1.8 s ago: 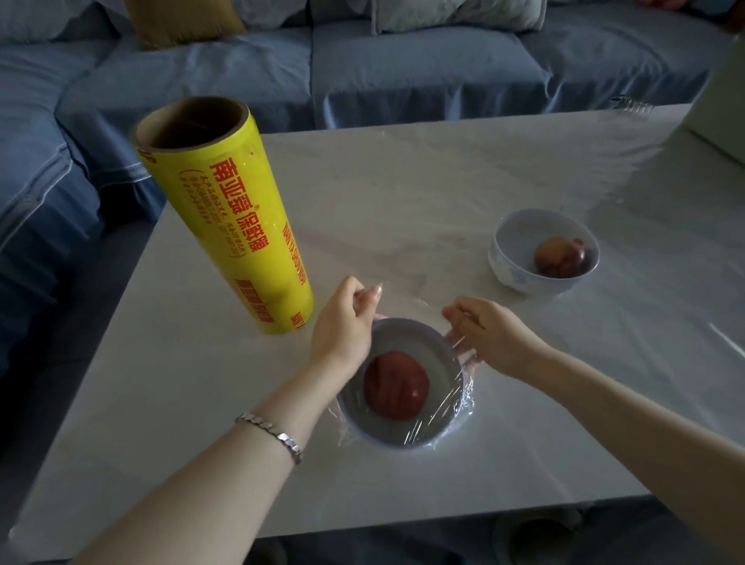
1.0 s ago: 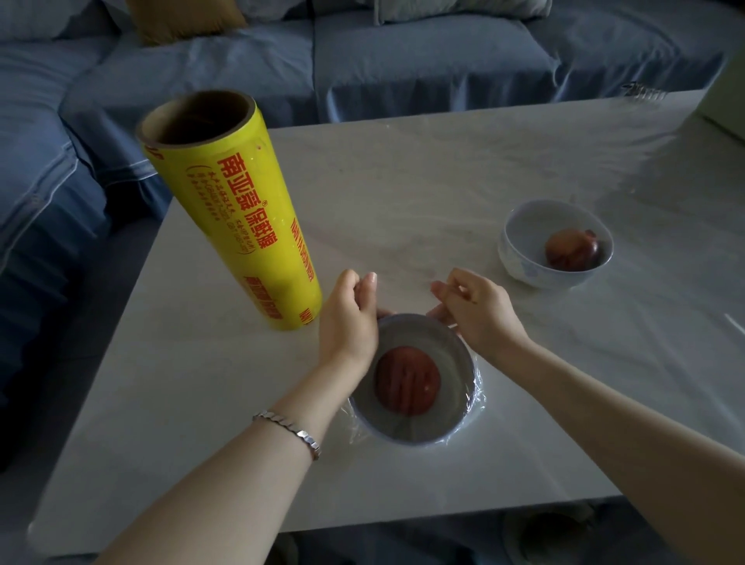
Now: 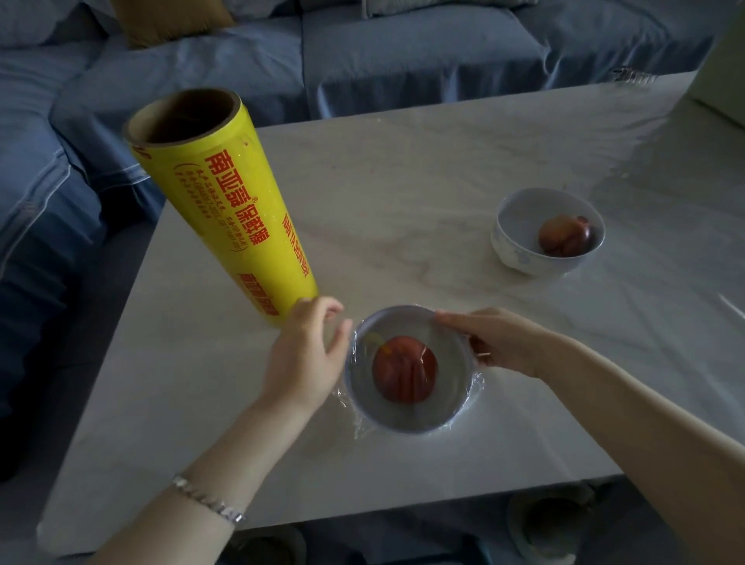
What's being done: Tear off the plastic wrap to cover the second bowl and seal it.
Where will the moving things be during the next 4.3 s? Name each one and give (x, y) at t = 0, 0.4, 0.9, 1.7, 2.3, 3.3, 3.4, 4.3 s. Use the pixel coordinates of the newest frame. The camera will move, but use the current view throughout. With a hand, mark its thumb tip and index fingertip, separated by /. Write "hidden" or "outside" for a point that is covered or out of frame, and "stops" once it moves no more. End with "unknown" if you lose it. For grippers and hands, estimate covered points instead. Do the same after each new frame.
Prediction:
white bowl with red fruit: (409, 369) (409, 369) (411, 370) (396, 368) (400, 363) (385, 368) stops
sheet of clear plastic wrap: (411, 369) (414, 367) (418, 367) (405, 369) (411, 362) (392, 370) (393, 371) (394, 361)
left hand: (353, 314)/(340, 307) (444, 410)/(405, 286) (452, 412)/(406, 286) (437, 431)/(435, 294) (451, 410)/(424, 288) (429, 429)/(412, 300) (428, 430)/(409, 300) (436, 408)/(399, 295)
right hand: (428, 317)/(444, 337) (444, 287)/(456, 305) (464, 299)/(476, 315) (451, 295)/(450, 316) (461, 285)/(460, 296) (429, 286)/(430, 299) (437, 281)/(437, 293) (453, 280)/(450, 303)

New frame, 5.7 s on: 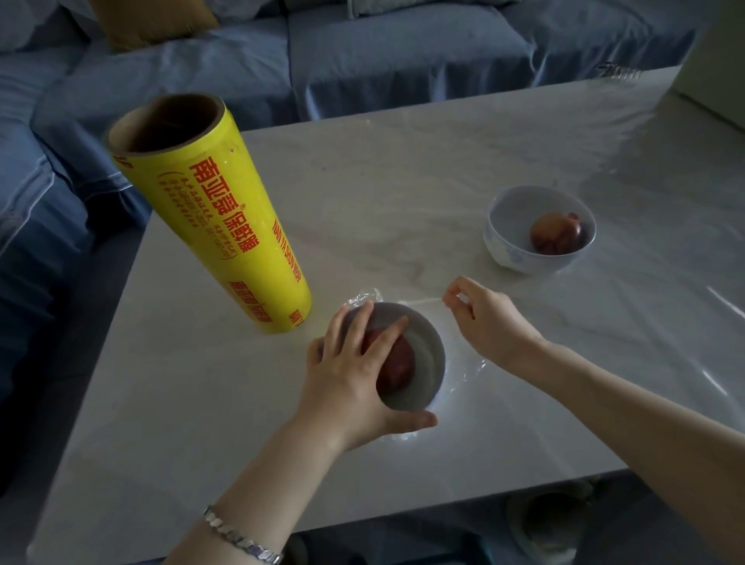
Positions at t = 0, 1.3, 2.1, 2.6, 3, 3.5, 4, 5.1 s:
white bowl with red fruit: (383, 363) (382, 365) (383, 363) (382, 364) (383, 363) (383, 363) (384, 411) (400, 517)
sheet of clear plastic wrap: (396, 360) (393, 358) (390, 357) (389, 361) (394, 360) (388, 361) (389, 404) (406, 514)
left hand: (434, 419)/(402, 307) (426, 414)/(402, 296) (452, 387)/(367, 290) (430, 420)/(403, 292) (430, 416)/(399, 293) (337, 329)/(340, 345) (307, 378)/(324, 403) (397, 452)/(381, 404)
right hand: (446, 293)/(444, 301) (451, 269)/(451, 290) (466, 320)/(452, 360) (464, 316)/(454, 336) (492, 326)/(481, 340) (459, 364)/(443, 393) (436, 389)/(440, 387) (415, 397)/(397, 363)

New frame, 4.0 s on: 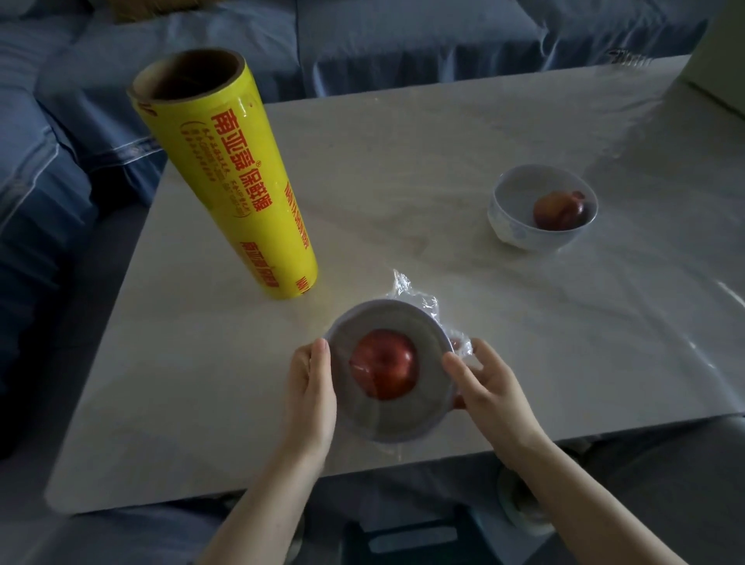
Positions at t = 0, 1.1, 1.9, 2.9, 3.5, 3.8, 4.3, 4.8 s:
white bowl with red fruit: (388, 370) (405, 448) (425, 421) (416, 432) (421, 415) (430, 431) (430, 445) (419, 433)
sheet of clear plastic wrap: (392, 365) (411, 445) (424, 422) (419, 437) (424, 414) (432, 428) (433, 443) (423, 430)
left hand: (314, 338)/(331, 361) (406, 385)/(389, 354) (441, 421)/(415, 339) (436, 410)/(387, 346) (389, 330)/(389, 332) (437, 361)/(426, 360) (431, 367)/(426, 373) (433, 377)/(414, 356)
right hand: (438, 351)/(441, 351) (423, 341)/(405, 314) (396, 298)/(410, 315) (411, 434)/(384, 352) (451, 379)/(416, 355) (447, 378)/(418, 363) (426, 380)/(425, 365) (426, 312)/(439, 329)

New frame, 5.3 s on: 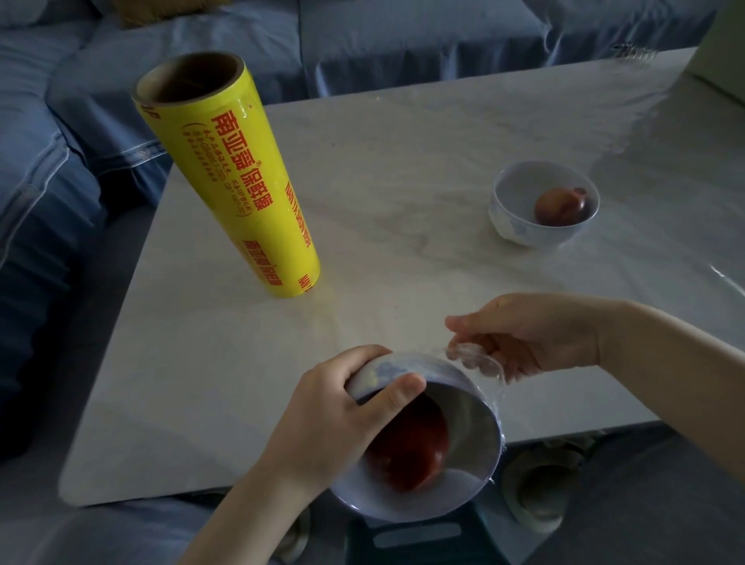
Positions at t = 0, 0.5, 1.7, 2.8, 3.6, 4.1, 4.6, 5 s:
white bowl with red fruit: (416, 437) (411, 435) (410, 456) (404, 432) (421, 400) (437, 417) (418, 423) (415, 426)
sheet of clear plastic wrap: (421, 435) (417, 433) (415, 454) (407, 436) (423, 400) (440, 417) (421, 423) (419, 425)
left hand: (425, 380)/(414, 370) (424, 381)/(409, 364) (434, 408)/(433, 366) (399, 385)/(396, 355) (376, 325)/(392, 340) (436, 334)/(440, 337) (416, 349)/(409, 349) (397, 361)/(400, 343)
right hand: (441, 331)/(452, 366) (448, 315)/(460, 328) (438, 310)/(425, 333) (459, 297)/(461, 310) (439, 373)/(413, 364) (419, 361)/(414, 348) (432, 339)/(435, 356) (431, 331)/(458, 352)

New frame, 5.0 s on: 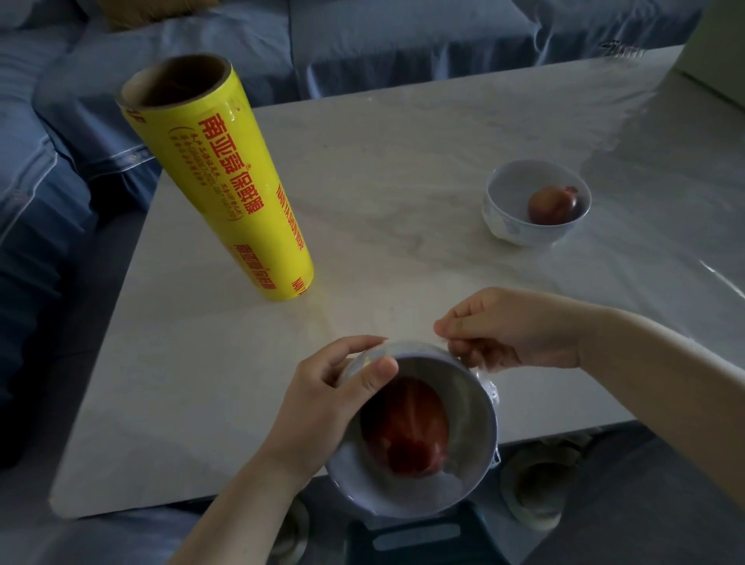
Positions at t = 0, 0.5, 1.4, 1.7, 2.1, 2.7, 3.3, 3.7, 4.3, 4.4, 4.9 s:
white bowl with red fruit: (411, 430) (421, 435) (403, 444) (408, 440) (416, 444) (404, 445) (392, 412) (403, 419) (404, 418) (403, 424) (409, 447)
sheet of clear plastic wrap: (414, 429) (424, 434) (407, 444) (411, 441) (419, 445) (406, 447) (394, 412) (406, 419) (409, 416) (407, 422) (414, 445)
left hand: (392, 364)/(394, 345) (410, 361)/(416, 351) (423, 391)/(415, 364) (422, 391)/(408, 346) (418, 389)/(413, 354) (402, 392)/(388, 348) (355, 351)/(363, 328) (353, 333)/(362, 383) (388, 345)/(387, 347) (393, 354)/(389, 355) (411, 375)/(405, 371)
right hand: (426, 333)/(453, 354) (402, 336)/(407, 351) (391, 361)/(425, 376) (390, 341)/(407, 352) (387, 348)/(404, 362) (402, 361)/(385, 364) (448, 352)/(407, 350) (428, 335)/(403, 343) (400, 323)/(412, 330) (405, 323)/(412, 338) (404, 351)/(432, 371)

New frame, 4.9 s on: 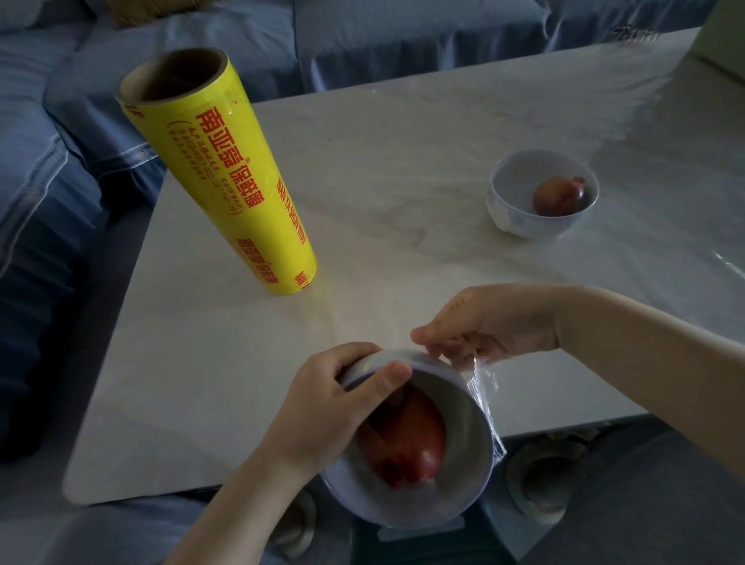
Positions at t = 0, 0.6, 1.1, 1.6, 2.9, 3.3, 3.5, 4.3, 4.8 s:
white bowl with red fruit: (406, 439) (412, 442) (402, 413) (400, 416) (408, 404) (413, 419) (409, 425) (422, 449) (406, 425)
sheet of clear plastic wrap: (412, 437) (416, 442) (406, 416) (402, 418) (410, 403) (415, 419) (413, 425) (426, 453) (407, 430)
left hand: (408, 368)/(405, 364) (407, 380)/(401, 361) (397, 361)/(389, 337) (377, 352)/(376, 337) (389, 309)/(398, 337) (396, 359)/(394, 336) (410, 371)/(398, 343) (432, 403)/(431, 346) (396, 370)/(394, 341)
right hand: (403, 344)/(430, 364) (390, 322)/(413, 340) (424, 319)/(420, 326) (417, 318)/(394, 359) (428, 350)/(404, 324) (395, 321)/(403, 329) (402, 304)/(412, 326) (396, 357)/(407, 377) (410, 370)/(383, 346)

